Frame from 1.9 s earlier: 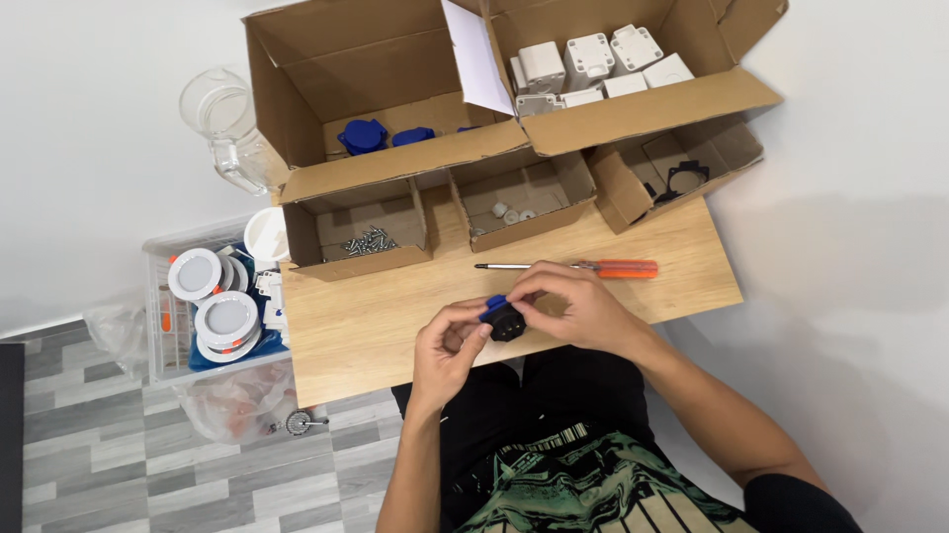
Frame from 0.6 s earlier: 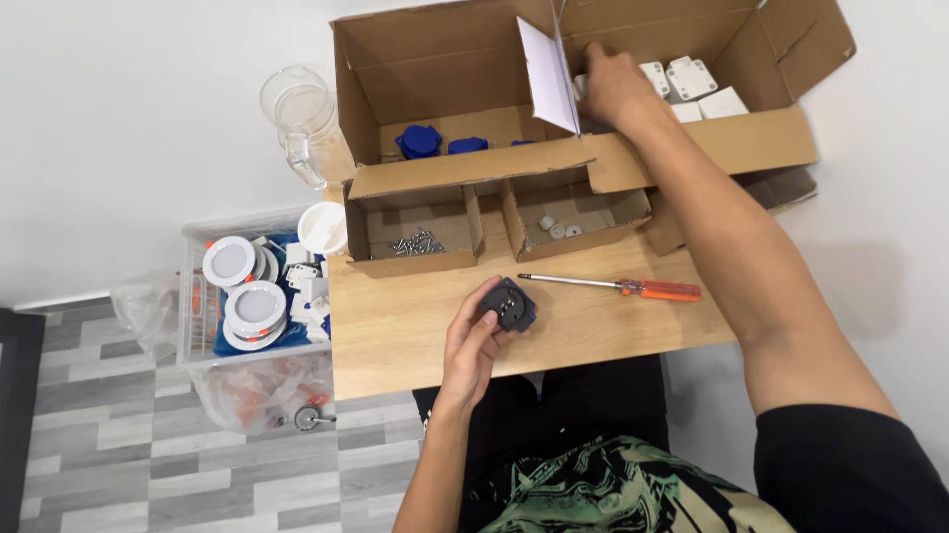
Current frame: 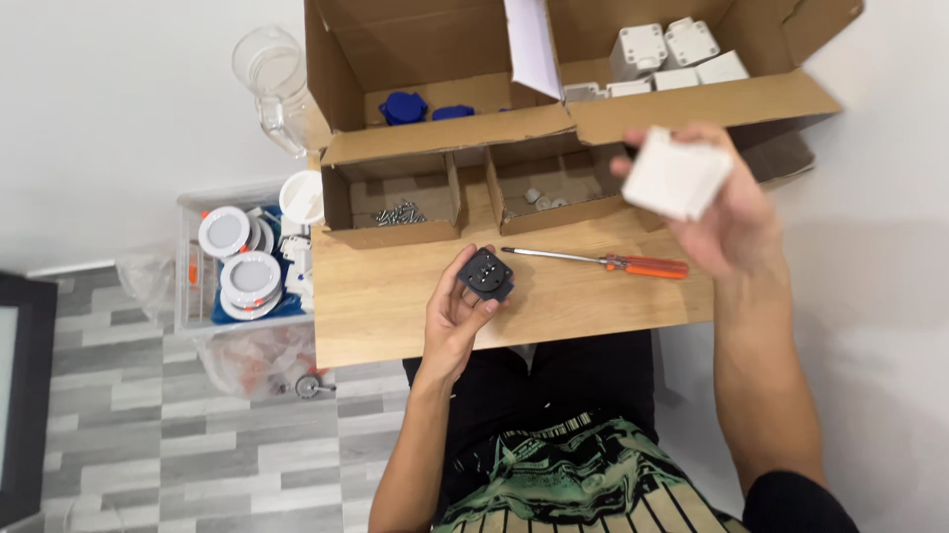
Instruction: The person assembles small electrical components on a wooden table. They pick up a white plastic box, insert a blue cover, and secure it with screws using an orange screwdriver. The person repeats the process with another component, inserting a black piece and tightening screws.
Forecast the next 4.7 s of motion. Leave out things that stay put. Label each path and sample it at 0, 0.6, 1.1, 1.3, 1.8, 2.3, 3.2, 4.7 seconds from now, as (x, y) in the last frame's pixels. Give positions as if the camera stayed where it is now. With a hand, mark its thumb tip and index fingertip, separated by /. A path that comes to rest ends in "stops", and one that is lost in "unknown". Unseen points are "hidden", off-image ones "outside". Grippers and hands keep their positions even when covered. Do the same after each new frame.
blue socket cover with black insert: (485, 275) (477, 300) (470, 304) (481, 316) (549, 291) stops
white plastic box: (676, 175) (559, 304) (556, 302) (556, 302) (562, 302) (568, 304) (562, 307) (552, 299)
left hand: (496, 303)/(473, 246) (494, 330)/(459, 276) (446, 318)/(466, 280) (505, 337)/(479, 280) (557, 319)/(551, 279) (560, 320)/(570, 275) (561, 325)/(561, 291) (525, 253)/(534, 248)
right hand: (706, 189)/(681, 139) (546, 326)/(549, 266) (542, 330)/(550, 270) (542, 329)/(548, 269) (540, 330)/(547, 267) (544, 328)/(551, 261) (541, 331)/(547, 265) (539, 214)/(532, 205)

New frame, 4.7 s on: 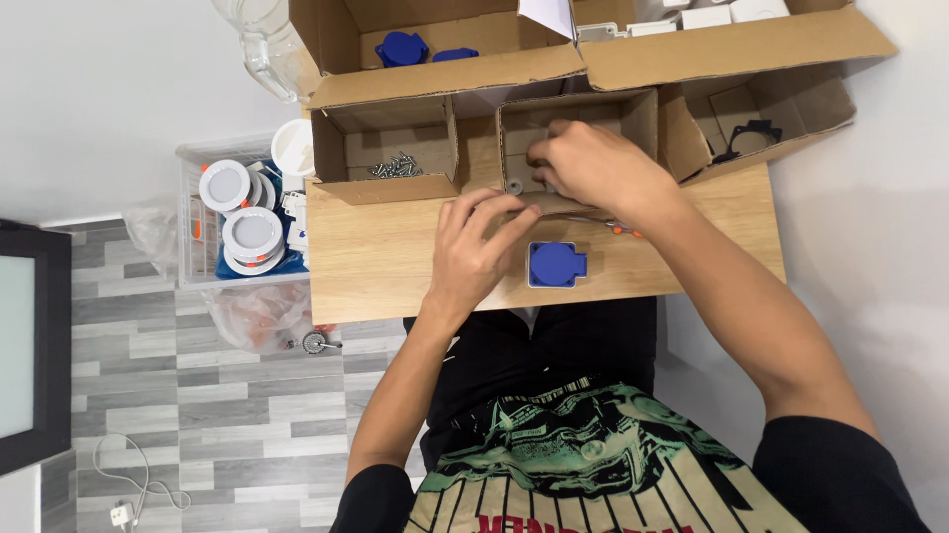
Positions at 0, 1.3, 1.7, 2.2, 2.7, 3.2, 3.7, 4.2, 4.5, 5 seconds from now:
blue socket cover with black insert: (556, 264) (563, 264) (561, 264) (553, 273) (565, 305) (585, 359) (564, 344) (535, 288) (543, 272) (549, 279)
white plastic box: (555, 266) (559, 270) (557, 270) (549, 276) (572, 273) (579, 317) (569, 309) (537, 277) (538, 276) (549, 284)
small white round plug: hidden (618, 268) (597, 268) (590, 276) (591, 281) hidden hidden hidden hidden hidden
orange-handled screwdriver: (614, 225) (614, 225) (614, 225) (614, 225) (614, 225) (614, 225) (614, 225) (614, 225) (621, 232) (672, 230)
left hand: (529, 216)/(539, 211) (573, 286)/(561, 257) (568, 285)/(561, 240) (566, 295)/(547, 244) (570, 306)/(561, 285) (572, 343)/(590, 347) (569, 344)/(557, 321) (548, 301)/(523, 265) (555, 298)/(529, 247) (551, 298)/(536, 253)
right hand: (547, 175)/(540, 166) (622, 283)/(622, 256) (600, 276)/(599, 257) (589, 281)/(587, 266) (592, 284)/(590, 277) (603, 283)/(604, 331) (590, 308)/(580, 309) (638, 259)/(660, 237) (653, 248)/(666, 230) (769, 254)/(775, 220)

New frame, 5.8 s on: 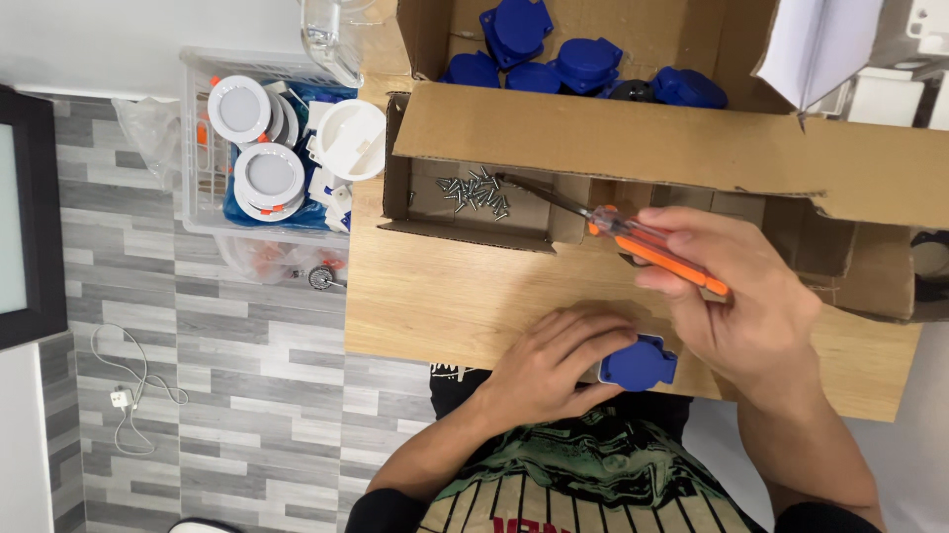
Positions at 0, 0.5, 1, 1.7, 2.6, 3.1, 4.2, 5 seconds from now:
white plastic box: (630, 360) (625, 359) (625, 359) (625, 359) (621, 373) (617, 363) (613, 358) (612, 353)
orange-handled screwdriver: (596, 219) (722, 286) (814, 435) (804, 440) (910, 458) (843, 456) (838, 496) (827, 482)
small metal screw: hidden (533, 204) (586, 331) (596, 369) (688, 393) (745, 447) (767, 485) (770, 492)
left hand: (631, 385)/(630, 336) (630, 413)/(621, 333) (580, 379)/(570, 331) (598, 365)/(602, 356) (675, 435)/(669, 357) (672, 413)/(666, 343) (661, 411)/(665, 346) (660, 409)/(663, 343)
right hand: (648, 269)/(672, 244) (831, 363)/(876, 325) outside (944, 516)/outside outside (916, 493)/outside (932, 506)/(883, 480) (881, 500)/(852, 437)

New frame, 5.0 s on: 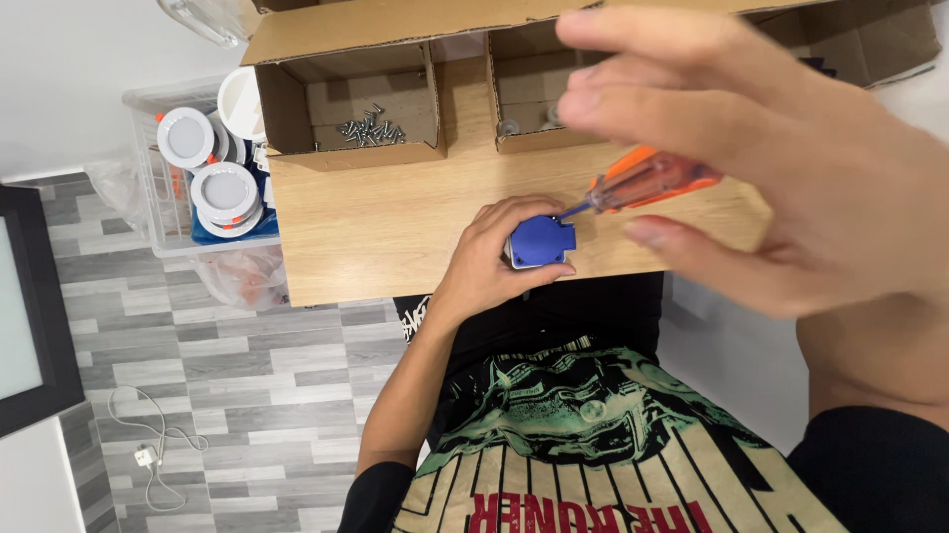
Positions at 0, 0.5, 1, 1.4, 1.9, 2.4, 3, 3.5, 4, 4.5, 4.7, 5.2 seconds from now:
orange-handled screwdriver: (601, 195) (603, 210) (611, 207) (614, 210) (614, 217) (615, 201) (608, 201) (608, 203) (610, 218) (607, 225) (588, 210) (635, 201)
left hand: (572, 276)/(559, 214) (573, 278)/(560, 216) (574, 279)/(559, 216) (569, 274)/(559, 217) (569, 276)/(550, 210) (564, 270)/(557, 217) (572, 278)/(558, 218) (570, 278)/(547, 217) (563, 267)/(552, 219) (570, 274)/(548, 215) (573, 267)/(543, 215) (586, 262)/(543, 217)
right hand: (648, 198)/(580, 128) (555, 227)/(601, 149) (699, 198)/(603, 155) (546, 245)/(607, 176) (634, 229)/(580, 187) (541, 266)/(597, 150) (567, 220)/(639, 191) (648, 224)/(554, 185) (562, 209)/(588, 184) (624, 231)/(579, 218) (565, 244)/(584, 210) (680, 264)/(674, 184)

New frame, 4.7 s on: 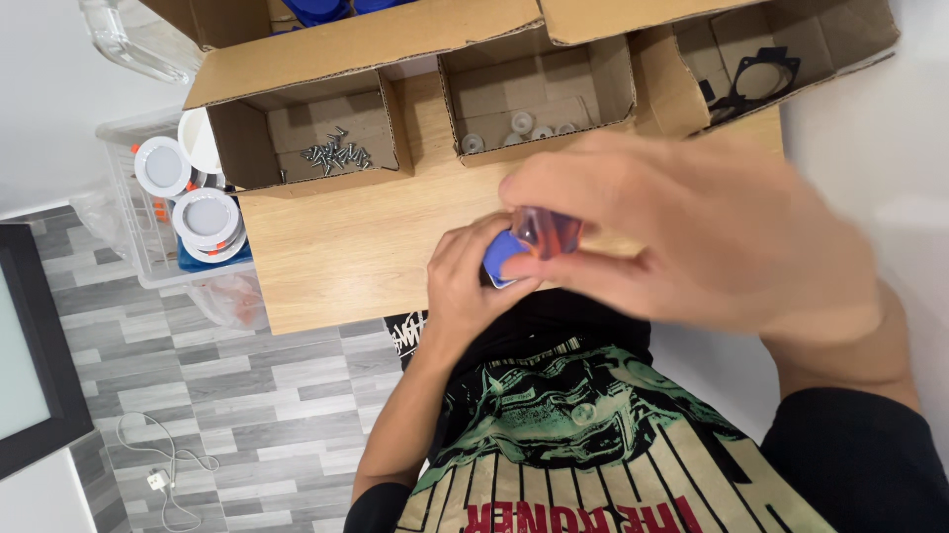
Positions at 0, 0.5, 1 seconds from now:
orange-handled screwdriver: (538, 231) (587, 217) (352, 125)
right hand: (516, 268)/(536, 229) (636, 279)/(622, 199) (382, 153)/(395, 95)

